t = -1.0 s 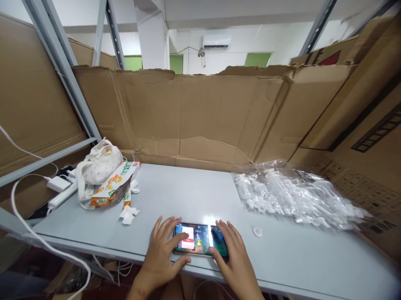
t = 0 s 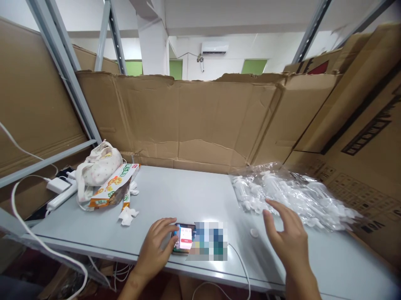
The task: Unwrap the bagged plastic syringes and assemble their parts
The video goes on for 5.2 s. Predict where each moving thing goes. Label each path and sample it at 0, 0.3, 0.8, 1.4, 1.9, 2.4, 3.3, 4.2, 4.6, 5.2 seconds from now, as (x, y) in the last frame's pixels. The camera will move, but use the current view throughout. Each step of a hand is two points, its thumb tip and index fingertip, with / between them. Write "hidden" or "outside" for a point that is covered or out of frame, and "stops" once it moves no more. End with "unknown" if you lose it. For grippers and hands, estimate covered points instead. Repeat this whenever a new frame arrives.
clear plastic bag: hidden hidden (258, 190) (258, 181) (230, 178) (205, 182) (188, 177) (204, 179) (205, 179) (208, 183)
clear syringe barrel: hidden hidden hidden (268, 185) (235, 187) (205, 188) (188, 184) (209, 187) (214, 188) (214, 189)
white syringe plunger: hidden hidden hidden (262, 170) (226, 169) (200, 173) (182, 170) (194, 177) (198, 181) (198, 184)
bunch of small white tips: hidden hidden hidden (245, 200) (217, 201) (213, 206) (201, 192) (224, 187) (225, 184) (226, 184)
left hand: (174, 236)/(179, 231) (175, 236)/(179, 230) (174, 237)/(177, 231) (175, 230)/(180, 226) (193, 180)/(188, 172) (203, 186)/(206, 180) (191, 183)/(188, 177) (183, 177)/(176, 166) (170, 172)/(169, 174) (196, 192)/(193, 178)
right hand: (267, 213)/(266, 203) (269, 193)/(278, 184) (274, 184)/(287, 184) (279, 180)/(278, 175) (255, 185)/(256, 183) (227, 188)/(227, 179) (229, 193)/(233, 195) (221, 192)/(218, 189) (224, 191)/(226, 191) (222, 191)/(223, 187)

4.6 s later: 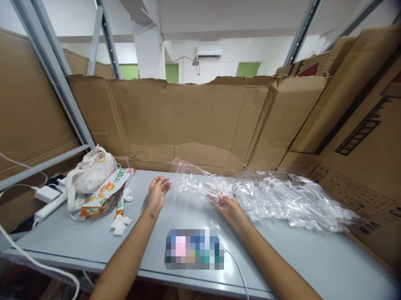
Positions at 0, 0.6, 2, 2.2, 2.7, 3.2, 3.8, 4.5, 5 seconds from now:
clear plastic bag: (200, 183) (204, 188) (199, 200) (196, 203) (197, 192) (209, 172) (209, 174) (203, 186) (208, 183)
clear syringe barrel: (209, 193) (209, 193) (204, 203) (201, 206) (188, 190) (165, 167) (167, 182) stops
white syringe plunger: (193, 185) (193, 188) (188, 203) (185, 205) (174, 190) (154, 174) hidden hidden (160, 194)
white syringe nozzle cap: hidden hidden hidden hidden (201, 188) (174, 158) (172, 176) stops
bunch of small white tips: (221, 188) (222, 188) (219, 196) (215, 198) (214, 198) (223, 186) (223, 187) (213, 195) (222, 189)
left hand: (165, 177)/(163, 179) (191, 197)/(188, 183) (186, 210)/(194, 197) (190, 214)/(198, 199) (177, 194)/(180, 186) (159, 174)/(156, 167) (165, 191)/(170, 183) (181, 186)/(177, 176) (183, 188)/(179, 190)
right hand: (220, 196)/(222, 196) (218, 196)/(219, 191) (216, 206)/(213, 196) (213, 207)/(209, 197) (220, 198)/(216, 188) (232, 188)/(233, 181) (232, 189)/(232, 181) (222, 193)/(221, 183) (237, 191)/(228, 176)

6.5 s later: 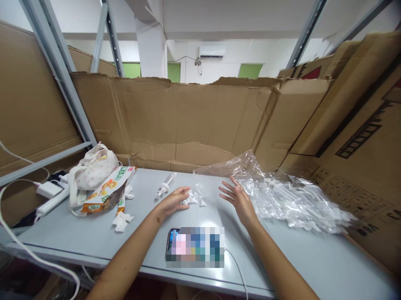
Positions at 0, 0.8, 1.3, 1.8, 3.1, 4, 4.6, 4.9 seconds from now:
clear plastic bag: (224, 173) (232, 179) (235, 177) (230, 180) (210, 197) (207, 204) (208, 225) (202, 240)
bunch of small white tips: (194, 198) (204, 206) (208, 209) (198, 211) (192, 212) stops
left hand: (190, 194)/(191, 189) (204, 200)/(203, 189) (215, 224)/(218, 203) (203, 219)/(209, 212) (192, 188)/(193, 195) (193, 196)/(189, 202) (192, 191)/(189, 195) (194, 192)/(192, 200)
right hand: (237, 185)/(232, 177) (239, 187)/(236, 180) (243, 188)/(240, 181) (239, 189)/(235, 183) (223, 192)/(214, 191) (219, 192)/(211, 196) (213, 201)/(206, 199) (217, 194)/(213, 201)

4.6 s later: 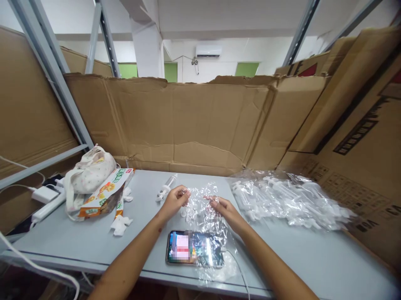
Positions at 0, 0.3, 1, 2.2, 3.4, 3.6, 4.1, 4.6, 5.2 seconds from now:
clear plastic bag: (208, 227) (202, 243) (193, 246) (213, 184) (211, 170) (211, 171) (208, 174) (175, 163) (152, 172)
left hand: (191, 192)/(188, 196) (193, 193)/(191, 201) (185, 188)/(190, 192) (191, 195)/(192, 195) (193, 194)/(180, 178) (191, 192)/(189, 183) (190, 194)/(192, 193) (154, 176)/(154, 171) (141, 189)/(139, 185)
right hand: (212, 202)/(205, 200) (216, 195)/(212, 202) (212, 200)/(207, 200) (221, 193)/(219, 196) (208, 202)/(207, 200) (208, 202)/(207, 200) (212, 199)/(208, 197) (216, 198)/(212, 194) (215, 198)/(212, 193)

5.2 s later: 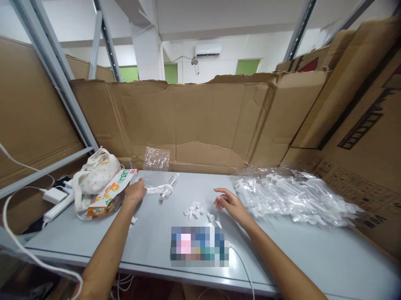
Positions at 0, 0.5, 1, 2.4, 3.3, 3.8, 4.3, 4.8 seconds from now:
clear plastic bag: (155, 171) (153, 188) stops
clear syringe barrel: (171, 184) (171, 184) (192, 180) (221, 194) (216, 199) (214, 198) (217, 196) (220, 196)
white syringe plunger: (165, 194) (165, 194) hidden (235, 193) (231, 195) (231, 196) (234, 195) (236, 196)
white syringe nozzle cap: (176, 177) (176, 177) (201, 173) (206, 199) (199, 206) (198, 204) (199, 200) (185, 194)
left hand: (145, 189)/(143, 185) (162, 184)/(160, 176) (185, 191)/(190, 177) (209, 205)/(205, 208) (201, 196)/(204, 215) (200, 197)/(202, 212) (202, 198)/(200, 207) (184, 198)/(186, 195)
right hand: (217, 196)/(215, 192) (216, 197)/(214, 193) (217, 196)/(216, 186) (219, 198)/(217, 199) (214, 205)/(213, 197) (214, 205)/(214, 195) (217, 202)/(216, 193) (217, 203)/(219, 191)

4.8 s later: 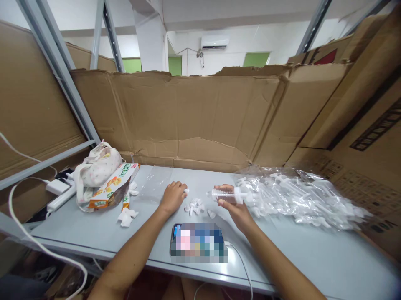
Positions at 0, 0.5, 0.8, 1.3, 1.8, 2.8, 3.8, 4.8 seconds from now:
clear syringe barrel: (224, 195) (218, 197) (218, 197) (214, 209) (210, 207) (225, 186) (201, 170) (200, 170)
white syringe plunger: (241, 195) (235, 197) (234, 196) (222, 188) (206, 187) (176, 166) (180, 174) (180, 171)
bagged plastic syringe: hidden hidden hidden hidden hidden (251, 190) (251, 190) (236, 190)
left hand: (185, 194)/(187, 191) (188, 195)/(193, 194) (190, 196)/(192, 197) (205, 204)/(211, 189) (210, 201)/(212, 190) (181, 176)/(183, 174) (181, 190)/(185, 191) (184, 186)/(188, 184)
right hand: (219, 201)/(221, 188) (214, 204)/(216, 190) (214, 203)/(216, 191) (215, 216)/(208, 210) (203, 212)/(201, 200) (221, 190)/(223, 180) (205, 173)/(210, 163) (242, 180)/(244, 176)

